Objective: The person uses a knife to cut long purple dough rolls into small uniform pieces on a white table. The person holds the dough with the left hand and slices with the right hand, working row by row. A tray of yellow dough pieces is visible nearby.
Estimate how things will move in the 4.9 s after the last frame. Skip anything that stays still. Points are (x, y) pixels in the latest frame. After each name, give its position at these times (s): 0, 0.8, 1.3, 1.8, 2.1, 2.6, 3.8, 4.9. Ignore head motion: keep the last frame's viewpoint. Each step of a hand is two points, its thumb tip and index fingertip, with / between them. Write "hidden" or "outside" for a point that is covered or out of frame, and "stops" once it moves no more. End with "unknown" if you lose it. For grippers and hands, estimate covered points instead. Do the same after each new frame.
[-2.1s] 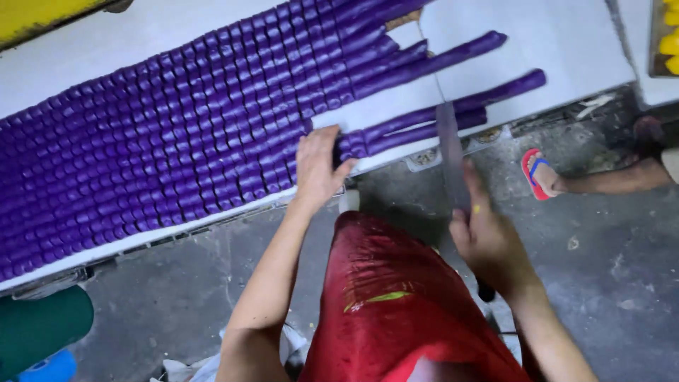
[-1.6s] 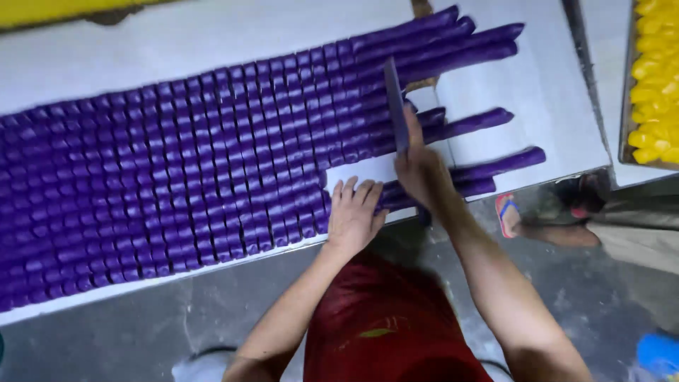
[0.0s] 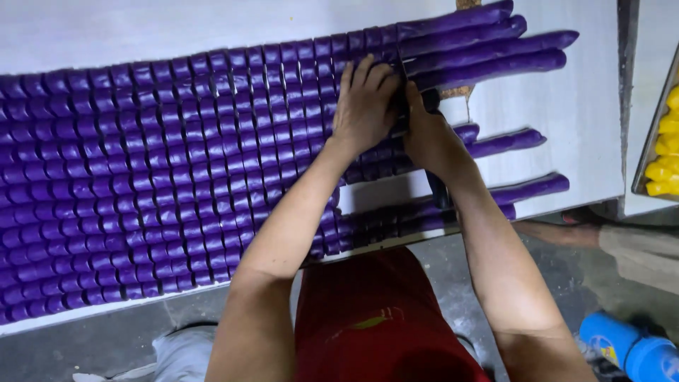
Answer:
kitchen knife with blue handle: (418, 129) (437, 236) (434, 68) (428, 76) (433, 112) (440, 152) (442, 69) (447, 110)
left hand: (393, 108)/(397, 81) (401, 167)/(406, 141) (399, 143)/(400, 114) (403, 56)/(410, 18) (401, 48)/(406, 24) (408, 103)/(413, 82) (406, 118)/(408, 96) (429, 104)/(434, 76)
right hand: (414, 136)/(414, 81) (444, 252)/(440, 208) (433, 98)/(443, 43) (420, 84)/(431, 31) (433, 122)/(428, 63) (443, 165)/(432, 104) (438, 90)/(454, 35) (440, 117)/(445, 66)

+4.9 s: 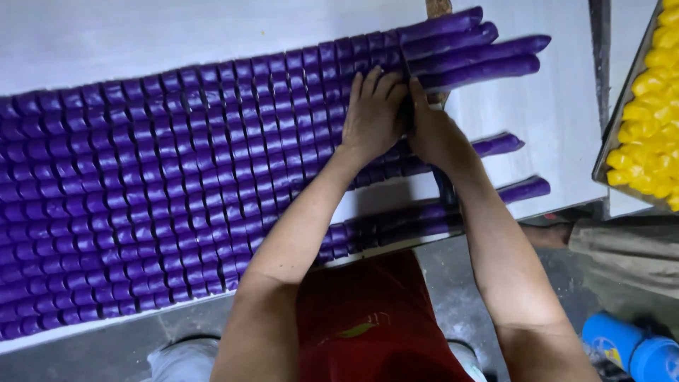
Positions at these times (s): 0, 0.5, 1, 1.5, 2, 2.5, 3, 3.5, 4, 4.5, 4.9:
kitchen knife with blue handle: (420, 121) (426, 162) (492, 201) (432, 86) (431, 86) (439, 116) (458, 124) (446, 72) (444, 61) (455, 115) (473, 68)
left hand: (403, 115)/(406, 87) (409, 168)/(412, 145) (408, 164)/(412, 135) (383, 121)/(385, 100) (407, 52)/(410, 13) (403, 52)/(410, 28) (410, 94)/(416, 69) (412, 87)/(417, 62) (419, 45)/(421, 19) (430, 95)/(432, 61) (423, 88)/(429, 64)
right hand: (413, 128)/(416, 78) (419, 175)/(418, 127) (479, 224)/(493, 219) (428, 104)/(445, 54) (423, 102)/(436, 48) (431, 120)/(435, 74) (462, 140)/(461, 97) (446, 92)/(455, 38) (438, 70)/(442, 16) (451, 117)/(448, 68) (470, 89)/(487, 34)

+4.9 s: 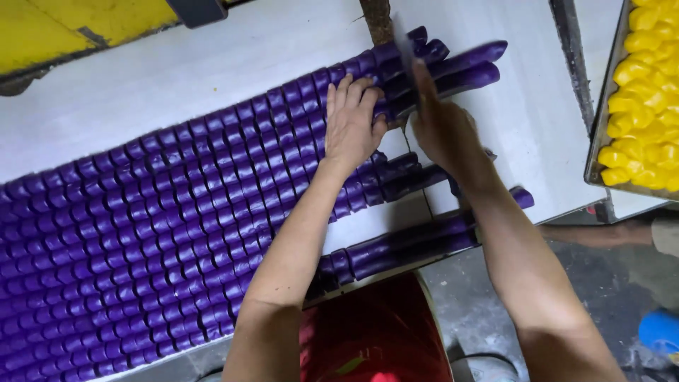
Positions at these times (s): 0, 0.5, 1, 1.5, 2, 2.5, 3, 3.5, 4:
kitchen knife with blue handle: (419, 95) (413, 99) (427, 128) (450, 105) (430, 90) (439, 111) (468, 161) (440, 76) (448, 78)
left hand: (379, 118)/(381, 95) (388, 70)/(384, 42) (392, 88)/(390, 59) (394, 110)/(396, 87) (402, 79)/(399, 46) (399, 67)/(401, 38) (410, 109)/(413, 79) (409, 108)/(411, 81) (420, 59)/(416, 30)
right hand: (420, 116)/(426, 61) (412, 110)/(404, 56) (420, 126)/(413, 81) (445, 125)/(455, 68) (427, 107)/(426, 54) (431, 114)/(428, 70) (478, 169)/(457, 120) (442, 98)/(443, 43) (444, 86)/(438, 34)

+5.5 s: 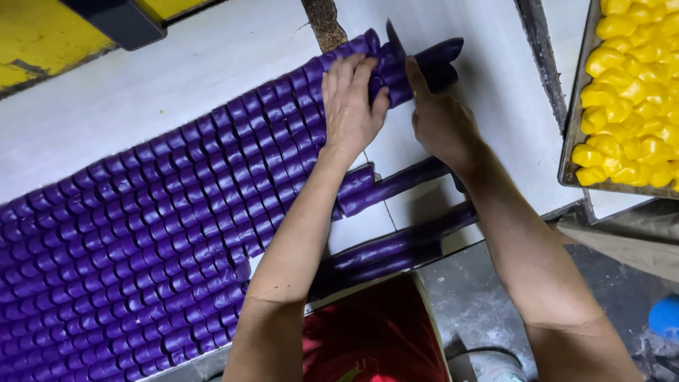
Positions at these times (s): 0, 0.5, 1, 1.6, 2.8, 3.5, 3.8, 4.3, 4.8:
kitchen knife with blue handle: (417, 95) (408, 78) (444, 143) (442, 111) (455, 104) (480, 152) (481, 101) (469, 98) (507, 153)
left hand: (383, 92)/(378, 64) (387, 74)/(383, 48) (398, 97)/(388, 70) (395, 94)/(388, 68) (410, 91)/(405, 59) (431, 85)/(421, 50) (429, 85)/(421, 52) (450, 79)/(434, 40) (443, 83)/(434, 46)
right hand: (414, 111)/(414, 58) (406, 91)/(396, 41) (444, 137)/(420, 87) (444, 125)/(448, 71) (452, 120)/(454, 67) (481, 151)/(465, 102) (480, 117)/(487, 63) (465, 113)/(464, 62) (502, 157)/(489, 105)

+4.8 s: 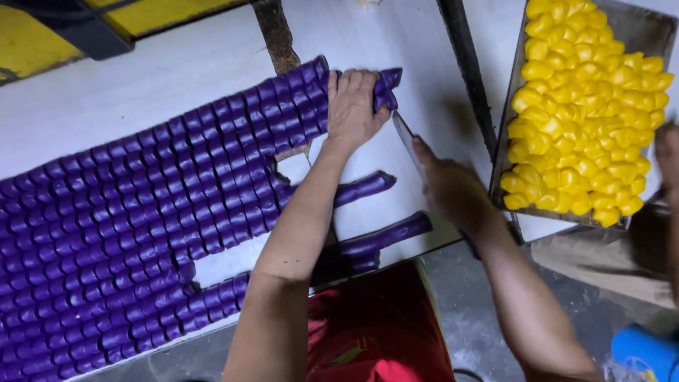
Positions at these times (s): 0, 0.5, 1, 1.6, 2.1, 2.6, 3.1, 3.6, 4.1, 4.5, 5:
kitchen knife with blue handle: (430, 176) (412, 115) (431, 139) (441, 153) (442, 154) (445, 157) (441, 150) stops
lump of purple dough scraps: hidden hidden (394, 73) (395, 80) (336, 50) (335, 45) (340, 133) (240, 257) (242, 182) (251, 191) (225, 304)
left hand: (385, 111)/(375, 78) (390, 91)/(381, 60) (390, 80)/(387, 65) (386, 97)/(393, 89) (337, 66)/(344, 45) (333, 48)/(338, 41) (370, 119)/(362, 127) (271, 226)/(276, 226) (269, 154)/(268, 157) (282, 180)/(272, 181) (235, 255)/(218, 262)
right hand: (425, 179)/(415, 133) (412, 128)/(411, 83) (429, 143)/(417, 100) (436, 148)/(437, 143) (436, 149)/(437, 143) (437, 151)/(441, 142) (432, 159)/(439, 155) (437, 155)/(444, 150) stops

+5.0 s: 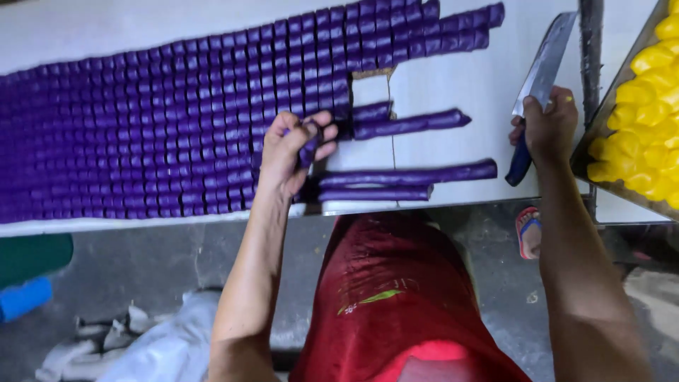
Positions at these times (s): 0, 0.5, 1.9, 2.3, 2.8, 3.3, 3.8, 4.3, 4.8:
kitchen knife with blue handle: (536, 98) (539, 104) (363, 168) (366, 161) (369, 156) (376, 152) (383, 157) (392, 197) (400, 179)
lump of purple dough scraps: (308, 144) (264, 160) (156, 22) stops
small purple dough piece: hidden hidden hidden hidden hidden hidden (385, 113) (379, 114) (265, 38)
left hand: (315, 129)/(299, 130) (290, 150)/(288, 159) (287, 83)/(288, 63) (347, 140)/(344, 111) (365, 142)/(362, 113) (363, 139)/(361, 112) (382, 142)/(378, 106) (378, 127)/(377, 101) (272, 60)/(266, 26)
right hand: (529, 99)/(536, 96) (531, 97)/(536, 101) (361, 184)/(371, 145) (359, 179)/(365, 143) (361, 175)/(366, 133) (374, 176)/(379, 130) (376, 172)/(383, 133) (392, 199)/(403, 155) (399, 190)/(411, 145)

